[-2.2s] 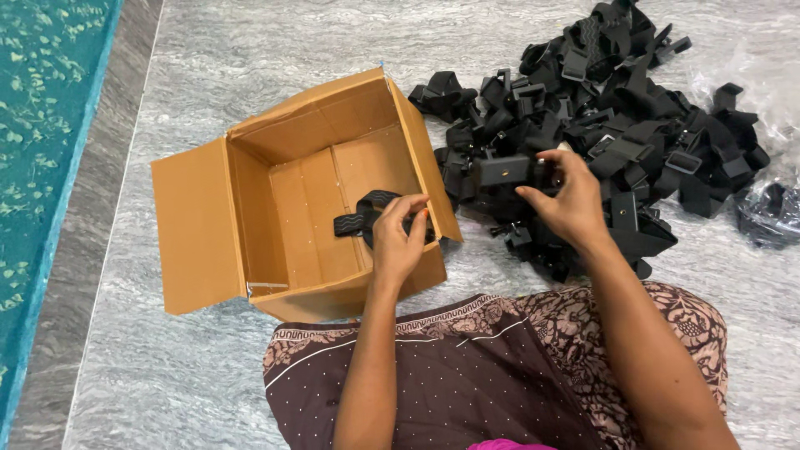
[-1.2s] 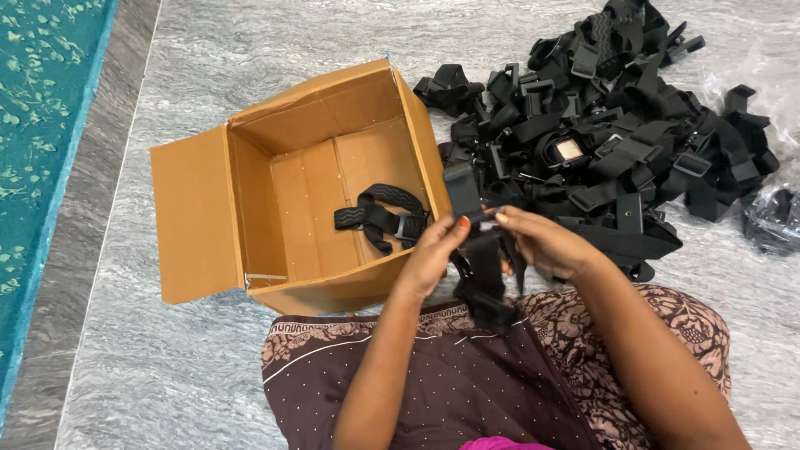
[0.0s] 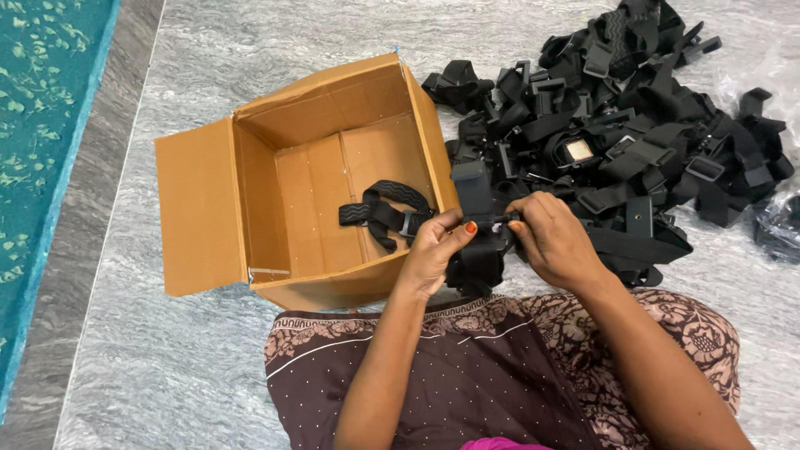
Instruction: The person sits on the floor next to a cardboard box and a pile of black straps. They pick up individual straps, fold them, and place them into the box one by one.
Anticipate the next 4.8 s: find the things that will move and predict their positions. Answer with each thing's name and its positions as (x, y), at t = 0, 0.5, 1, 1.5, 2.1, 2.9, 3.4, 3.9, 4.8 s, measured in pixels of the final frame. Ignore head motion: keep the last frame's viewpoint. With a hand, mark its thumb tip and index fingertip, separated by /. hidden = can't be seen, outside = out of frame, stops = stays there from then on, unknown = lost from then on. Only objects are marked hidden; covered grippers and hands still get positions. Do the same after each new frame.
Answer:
black head strap with phone clamp: (478, 238) (484, 253) (484, 240) (489, 258) (489, 247) (471, 239) (475, 241) (466, 239) (465, 260)
left hand: (471, 229)/(479, 219) (479, 265)/(488, 225) (487, 233)/(476, 204) (491, 268)/(495, 227) (490, 254)/(486, 216) (464, 218)/(467, 216) (471, 221)/(469, 213) (459, 212)/(454, 235) (453, 213)/(439, 190)
right hand: (512, 224)/(513, 213) (509, 248)/(495, 237) (503, 231)/(501, 220) (509, 261)/(508, 250) (504, 249)/(493, 235) (494, 234)/(495, 216) (501, 234)/(502, 246) (490, 242)/(494, 239) (493, 253)/(490, 232)

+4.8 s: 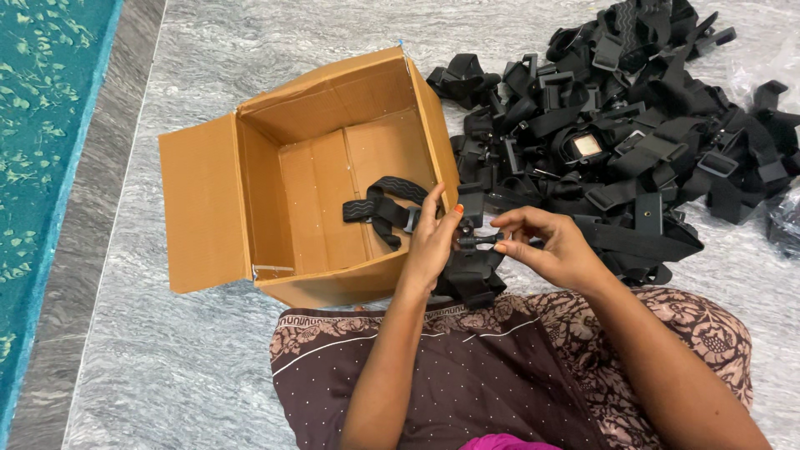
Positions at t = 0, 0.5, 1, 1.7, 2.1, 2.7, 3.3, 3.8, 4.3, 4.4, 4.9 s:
black head strap with phone clamp: (470, 256) (478, 238) (480, 240) (496, 247) (493, 250) (516, 243) (488, 229) (492, 212) (502, 211) (502, 211) (492, 222)
left hand: (458, 208)/(444, 185) (453, 225)/(469, 190) (472, 279)/(473, 214) (470, 273)/(518, 229) (470, 280)/(517, 232) (537, 277)/(493, 194) (479, 224)/(448, 182) (495, 236)/(470, 234) (443, 231)/(437, 218) (431, 233)/(422, 192) (493, 229)/(482, 200)
right hand: (498, 249)/(495, 228) (507, 247)/(515, 226) (521, 244)/(511, 239) (519, 238)/(518, 227) (512, 238)/(515, 230) (525, 245)/(508, 219) (515, 231)/(510, 214) (521, 218)/(525, 199) (546, 201)/(539, 184) (544, 202)/(538, 186) (528, 221)/(524, 201)

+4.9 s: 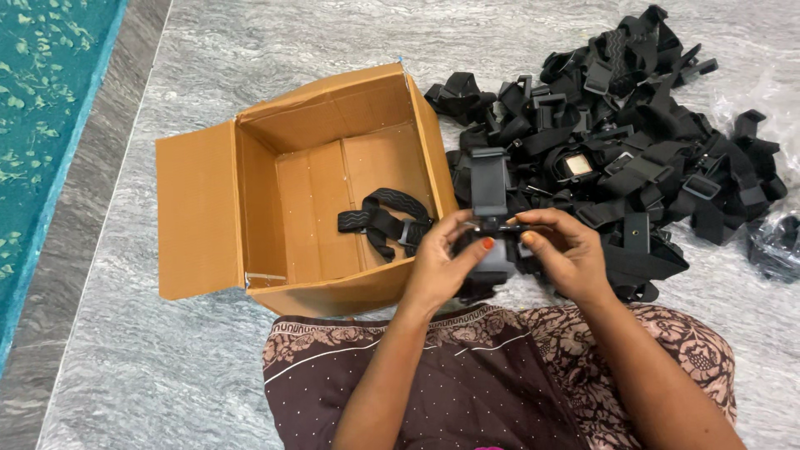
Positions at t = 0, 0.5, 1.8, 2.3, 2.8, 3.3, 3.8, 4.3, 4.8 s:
left hand: (492, 242)/(481, 214) (485, 251)/(483, 225) (482, 241)/(475, 228) (479, 238)/(474, 226) (480, 239)/(474, 229) (475, 236)/(472, 226) stops
right hand: (525, 235)/(521, 215) (512, 250)/(512, 238) (513, 252)/(521, 238) (508, 248)/(513, 230) (518, 242)/(514, 231) (512, 236)/(505, 224) (512, 237)/(509, 230) (527, 239)/(513, 215) (528, 239)/(529, 204)

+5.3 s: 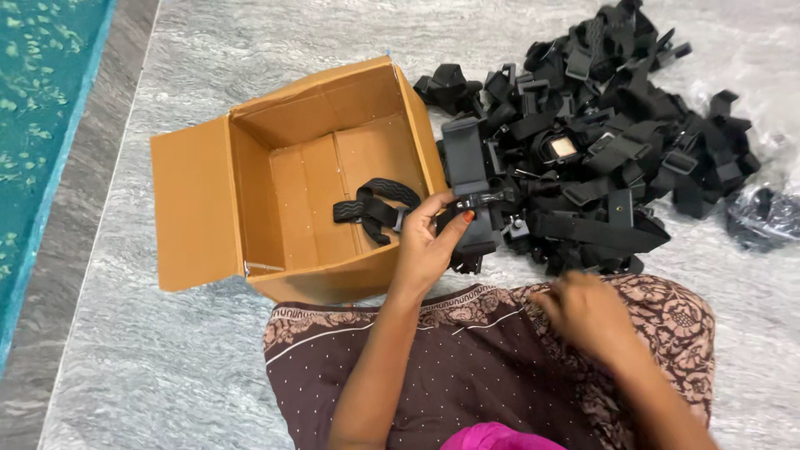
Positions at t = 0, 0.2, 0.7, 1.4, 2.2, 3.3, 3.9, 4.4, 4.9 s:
black head strap with phone clamp: (474, 206) (481, 219) (482, 189) (516, 226) (473, 228) (474, 229) (484, 228) (484, 228) (474, 226)
left hand: (472, 215)/(471, 198) (476, 229)/(476, 207) (475, 200)/(472, 176) (515, 222)/(514, 199) (473, 224)/(475, 211) (476, 223)/(478, 211) (484, 231)/(483, 218) (486, 229)/(484, 214) (474, 225)/(474, 213)
right hand: (533, 295)/(557, 297) (521, 353)/(536, 340) (784, 366)/(790, 372) (611, 201)/(617, 191) (506, 229)/(500, 205) (507, 231)/(508, 200) (522, 201)/(514, 224) (520, 210)/(514, 210) (512, 225)/(516, 206)

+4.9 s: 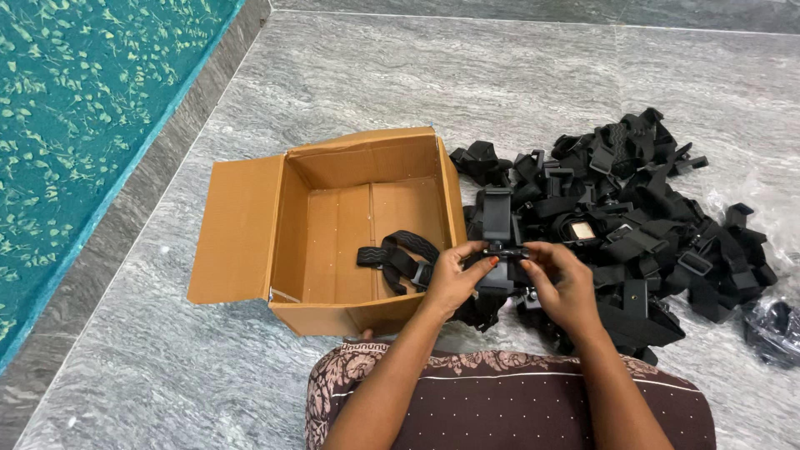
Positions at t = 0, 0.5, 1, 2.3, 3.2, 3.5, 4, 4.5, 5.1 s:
black head strap with phone clamp: (495, 262) (501, 267) (502, 269) (506, 267) (498, 270) (506, 267) (505, 277) (505, 273) (487, 263)
left hand: (495, 262)/(495, 252) (501, 267)/(501, 254) (502, 270)/(504, 258) (503, 267)/(502, 258) (498, 271)/(497, 259) (499, 269)/(499, 255) (507, 275)/(512, 266) (505, 272)/(504, 261) (464, 244)/(473, 239)
right hand: (531, 265)/(536, 249) (536, 252)/(528, 264) (530, 262)/(528, 247) (537, 259)/(537, 248) (530, 260)/(529, 266) (536, 255)/(532, 270) (531, 258)/(543, 275) (532, 258)/(536, 275) (542, 253)/(534, 235)

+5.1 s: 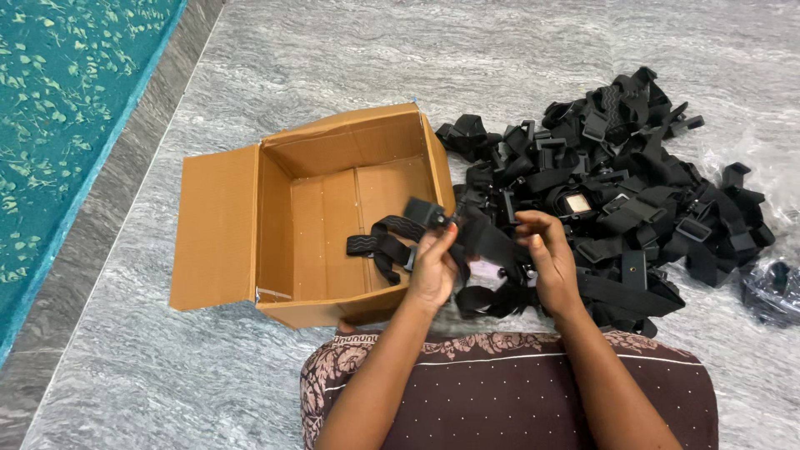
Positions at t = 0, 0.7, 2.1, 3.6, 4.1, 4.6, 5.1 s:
black head strap with phone clamp: (475, 247) (532, 245) (526, 248) (469, 240) (459, 229) (431, 216) (553, 292)
left hand: (451, 230)/(460, 223) (479, 248)/(484, 222) (464, 263)/(474, 260) (381, 234)/(460, 205) (372, 232)/(442, 190) (394, 216)/(391, 199) (484, 268)/(494, 238)
right hand: (531, 235)/(523, 216) (550, 227)/(534, 227) (576, 219)/(549, 229) (519, 240)/(505, 255) (500, 274)/(501, 226) (490, 270)/(491, 247) (610, 269)/(571, 275)

